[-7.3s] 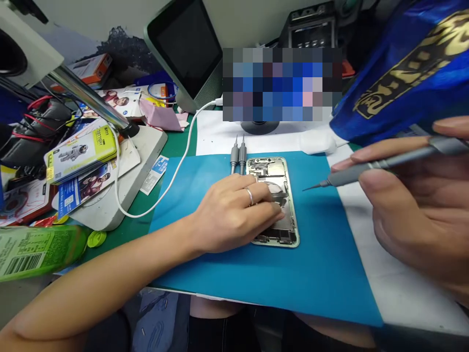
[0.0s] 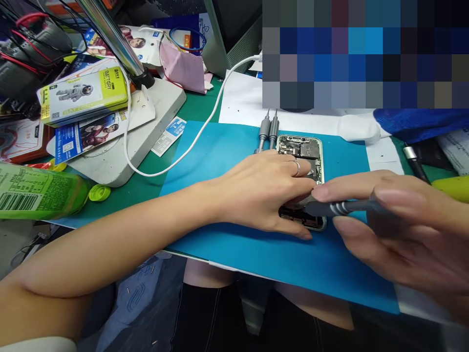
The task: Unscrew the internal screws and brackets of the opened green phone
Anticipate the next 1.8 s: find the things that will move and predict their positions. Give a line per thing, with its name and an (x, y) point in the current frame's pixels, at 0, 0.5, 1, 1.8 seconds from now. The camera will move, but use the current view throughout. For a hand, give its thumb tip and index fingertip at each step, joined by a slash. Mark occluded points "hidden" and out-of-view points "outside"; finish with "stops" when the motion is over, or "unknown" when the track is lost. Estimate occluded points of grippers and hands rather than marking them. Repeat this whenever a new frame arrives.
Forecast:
gray precision screwdriver: hidden hidden (354, 201) (389, 180)
left hand: (312, 234)/(292, 201) (310, 232)/(292, 204) (311, 230)/(293, 204) (303, 207)/(292, 207)

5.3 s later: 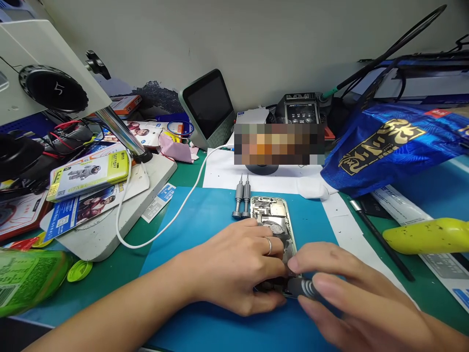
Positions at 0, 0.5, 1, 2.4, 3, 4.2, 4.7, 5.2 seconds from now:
gray precision screwdriver: (311, 288) (313, 291) (314, 295) hidden (309, 288) (318, 275) (339, 262) (364, 247)
left hand: (285, 297)/(277, 279) (283, 294)/(274, 277) (282, 291)/(277, 276) (285, 293)/(274, 278) (286, 295)/(274, 281) (285, 295)/(278, 277) (288, 292)/(281, 278) (286, 263)/(275, 262)

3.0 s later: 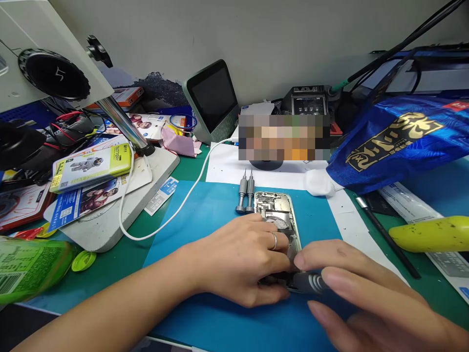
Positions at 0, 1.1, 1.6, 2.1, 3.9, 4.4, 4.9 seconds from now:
gray precision screwdriver: (317, 284) (327, 271) (350, 259) (379, 243) (362, 239) (364, 238) (366, 237)
left hand: (290, 290)/(278, 276) (290, 290)/(282, 273) (293, 287)/(285, 273) (292, 259)/(279, 258) (303, 291)/(288, 273) (299, 287)/(291, 277) (303, 290)/(300, 285)
right hand: (320, 285)/(314, 282) (319, 273)/(319, 251) unknown

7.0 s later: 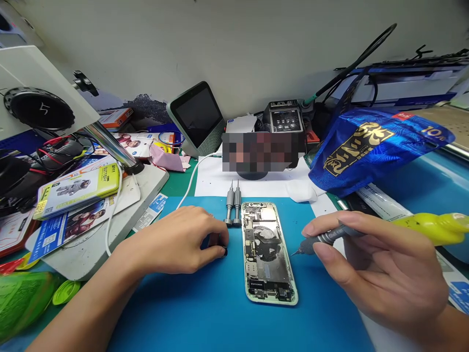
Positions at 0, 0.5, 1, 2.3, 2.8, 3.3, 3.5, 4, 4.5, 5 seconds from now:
left hand: (221, 249)/(223, 253) (220, 252)/(221, 252) (208, 252)/(218, 253) (212, 246)/(218, 246) (211, 248)/(217, 247) (210, 250)/(214, 248) (210, 250)/(214, 249) (208, 249)/(215, 249) (231, 263)/(218, 260) (231, 270)/(220, 264)
right hand: (318, 237)/(328, 209) (316, 238)/(324, 211) (318, 239)/(328, 209) (312, 237)/(321, 206) (312, 236)/(321, 207) (312, 236)/(322, 206) (315, 238)/(326, 207) (312, 236)/(318, 212) (311, 236)/(311, 218) (309, 236)/(311, 216)

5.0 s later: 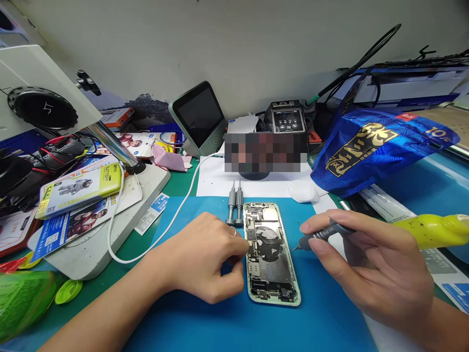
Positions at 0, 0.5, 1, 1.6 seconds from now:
right hand: (313, 237)/(315, 217) (316, 237)/(319, 217) (311, 233)/(306, 227) (315, 235)/(313, 228)

